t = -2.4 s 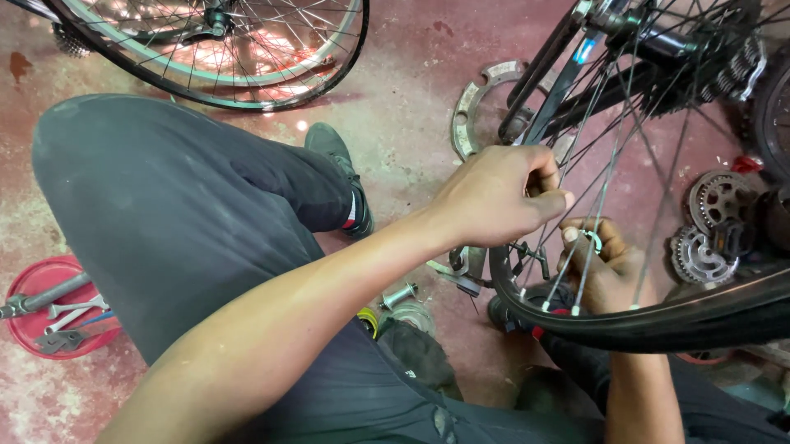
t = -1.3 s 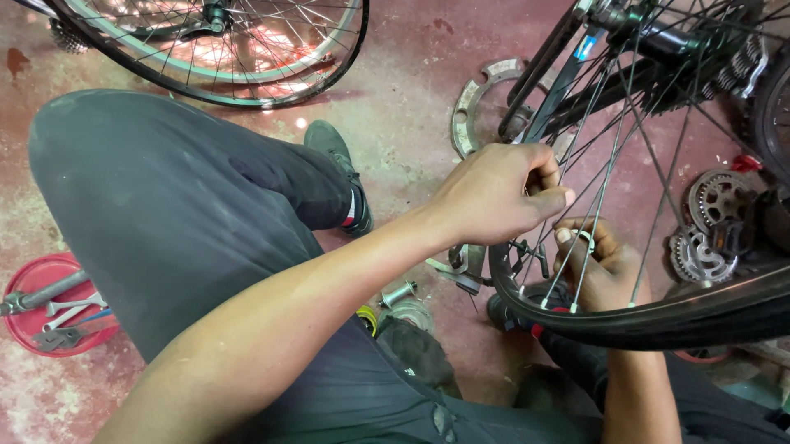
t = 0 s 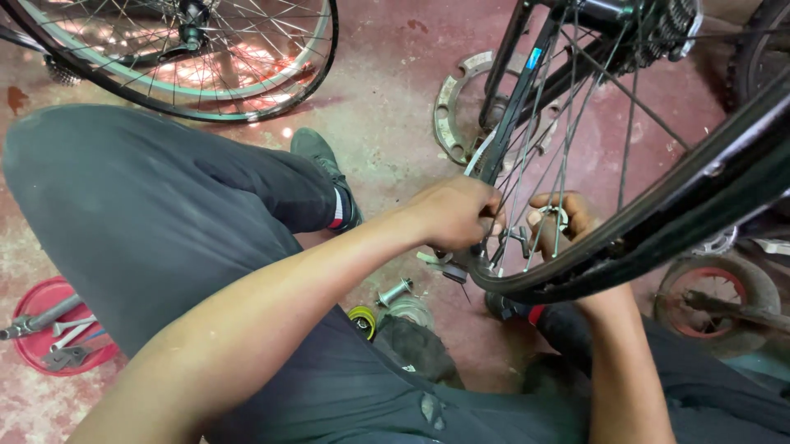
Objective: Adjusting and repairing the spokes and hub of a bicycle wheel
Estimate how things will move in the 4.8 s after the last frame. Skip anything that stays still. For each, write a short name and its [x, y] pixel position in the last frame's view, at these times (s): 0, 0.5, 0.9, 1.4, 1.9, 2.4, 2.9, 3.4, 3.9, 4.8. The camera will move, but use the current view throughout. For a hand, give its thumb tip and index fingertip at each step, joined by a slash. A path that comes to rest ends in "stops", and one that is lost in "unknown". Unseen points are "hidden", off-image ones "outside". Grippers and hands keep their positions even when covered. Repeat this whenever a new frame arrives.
black bicycle wheel with white reflector: [617, 142] [613, 148] [611, 150] [612, 153] [614, 155] [610, 155] [610, 156] [608, 157] [607, 157] [613, 157]
round silver spoke wrench: [552, 218] [557, 207] [563, 209] [565, 205] hidden hidden hidden [617, 268] [614, 272] [509, 231]
left hand: [490, 231]/[489, 232] [487, 209]/[496, 214] [494, 196]/[498, 210] [494, 178]/[485, 208] [501, 204]/[493, 211] [496, 204]/[493, 201] [496, 205]/[495, 200] [492, 204]/[492, 201] [492, 206]/[496, 196] [502, 208]/[498, 203]
right hand: [538, 216]/[539, 203] [539, 230]/[551, 185] [547, 233]/[561, 183] [570, 233]/[568, 181] [577, 218]/[573, 193] [586, 226]/[568, 192] [577, 244]/[585, 218] [594, 258]/[590, 221] [596, 265]/[592, 237] [516, 214]/[511, 199]

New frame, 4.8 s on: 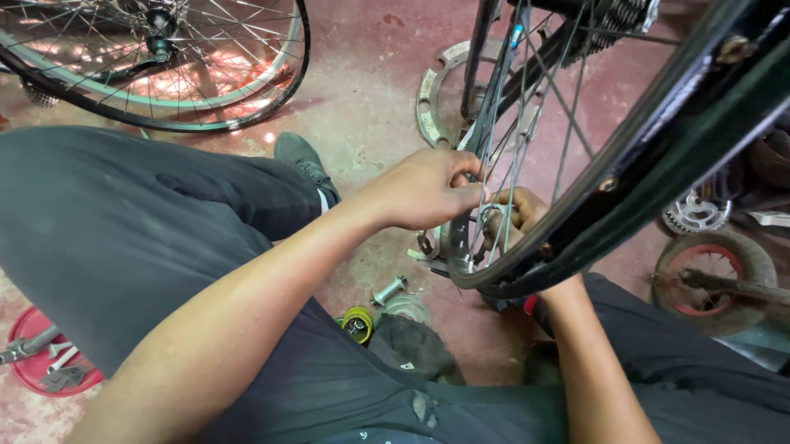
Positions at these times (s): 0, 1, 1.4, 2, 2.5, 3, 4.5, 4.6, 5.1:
black bicycle wheel with white reflector: [590, 136] [579, 117] [579, 113] [581, 110] [582, 108] [583, 106] [578, 113] [576, 113] [566, 111]
round silver spoke wrench: [492, 218] hidden hidden hidden hidden hidden [526, 196] [528, 193] [520, 192]
left hand: [481, 196]/[480, 191] [491, 196]/[485, 192] [489, 193]/[486, 191] [487, 197]/[486, 192] [486, 193]/[487, 190] [487, 195]/[488, 191] [472, 172]/[474, 179] [477, 176]/[475, 185] [471, 111]/[484, 145]
right hand: [498, 201]/[493, 186] [471, 224]/[487, 212] [487, 219]/[494, 209] [473, 220]/[493, 218] [482, 225]/[500, 238] [478, 232]/[498, 242] [510, 194]/[513, 191] [517, 191]/[519, 192] [508, 192]/[512, 196]

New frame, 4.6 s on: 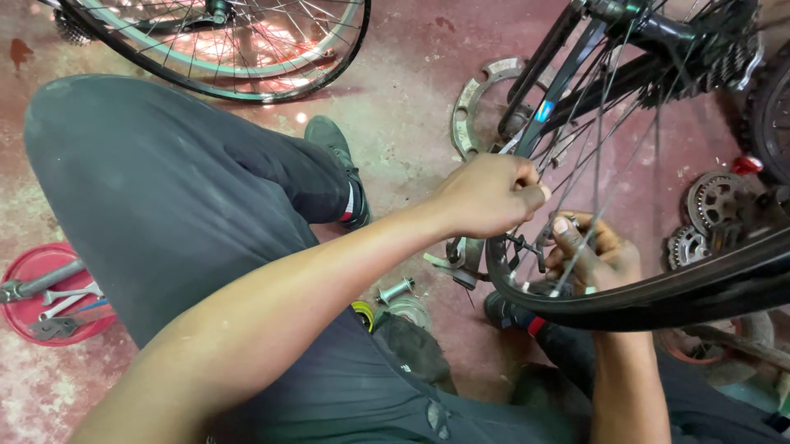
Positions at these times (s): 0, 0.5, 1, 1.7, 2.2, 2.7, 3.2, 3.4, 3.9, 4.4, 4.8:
left hand: [538, 202]/[529, 209] [569, 142]/[565, 176] [572, 157]/[565, 185] [515, 169]/[506, 172] [467, 212]/[465, 204] [470, 218]/[475, 205] [517, 199]/[548, 196] [532, 205]/[544, 204] [574, 149]/[561, 179] [555, 168]/[548, 194] [558, 138]/[553, 174]
right hand: [562, 222]/[560, 223] [554, 221]/[553, 225] [563, 219]/[560, 221] [568, 219]/[567, 218] [564, 222]/[564, 219] [559, 223]/[562, 220] [556, 222]/[561, 218] [557, 223]/[563, 216] [555, 221]/[562, 215] [566, 219]/[584, 207] [564, 217]/[577, 207]

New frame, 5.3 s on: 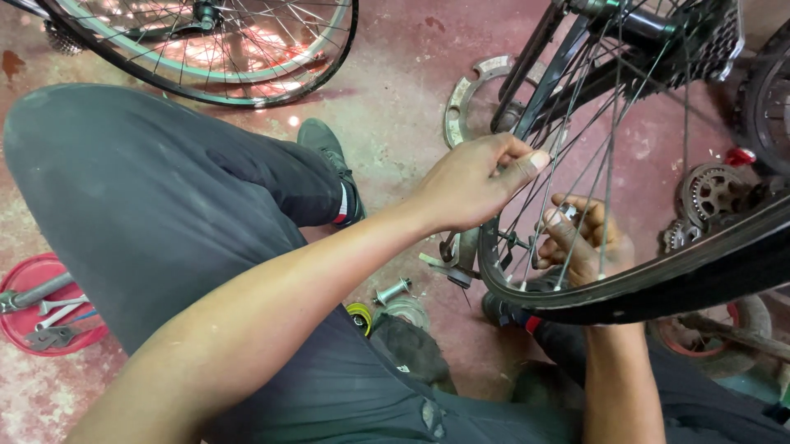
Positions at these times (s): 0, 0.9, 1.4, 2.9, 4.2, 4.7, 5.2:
left hand: [537, 163]/[529, 162] [523, 140]/[522, 156] [517, 152]/[514, 161] [453, 212]/[451, 203] [467, 181]/[472, 184] [495, 168]/[520, 185] [477, 172]/[488, 181]
right hand: [552, 215]/[561, 201] [555, 214]/[559, 206] [555, 213]/[556, 208] [548, 215]/[552, 208] stops

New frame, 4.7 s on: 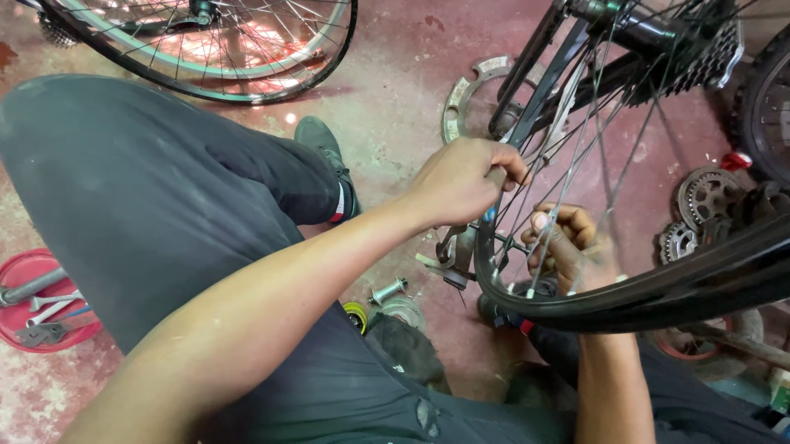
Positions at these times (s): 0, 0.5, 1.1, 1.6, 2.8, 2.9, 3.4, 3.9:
left hand: [495, 169]/[520, 187] [477, 173]/[488, 182] [474, 183]/[475, 188] [493, 181]/[512, 208] [500, 185]/[531, 183] [504, 185]/[531, 185] [517, 161]/[553, 176] [522, 168]/[556, 181]

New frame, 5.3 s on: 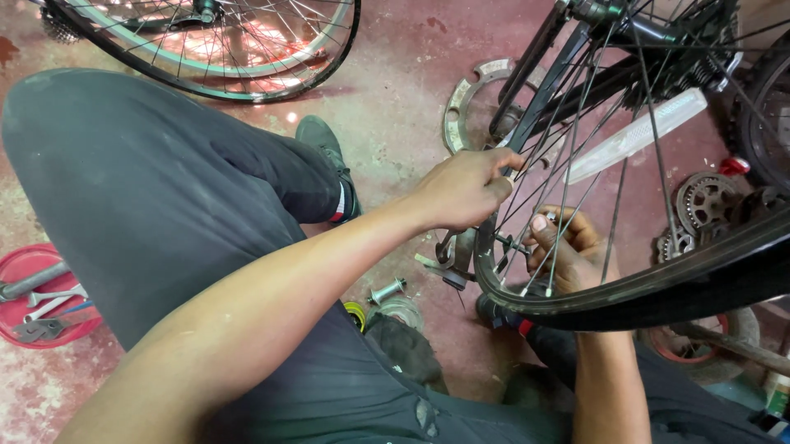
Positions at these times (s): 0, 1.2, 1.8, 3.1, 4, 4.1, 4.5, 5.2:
round silver spoke wrench: [548, 218] [534, 222] [516, 232] [501, 234] [501, 239] [503, 240] stops
left hand: [500, 186]/[519, 177] [529, 204]/[526, 185] [527, 208]/[529, 200] [525, 214]/[527, 210] [528, 213]/[531, 206] [529, 210]/[532, 204] [529, 212]/[534, 204] [537, 216]/[526, 207]
right hand: [537, 221]/[542, 215] [524, 226]/[535, 217] [505, 239]/[516, 226] [495, 238]/[517, 232] [492, 242]/[502, 237] [498, 247]/[505, 239] [494, 251]/[496, 234] [512, 249]/[524, 234]

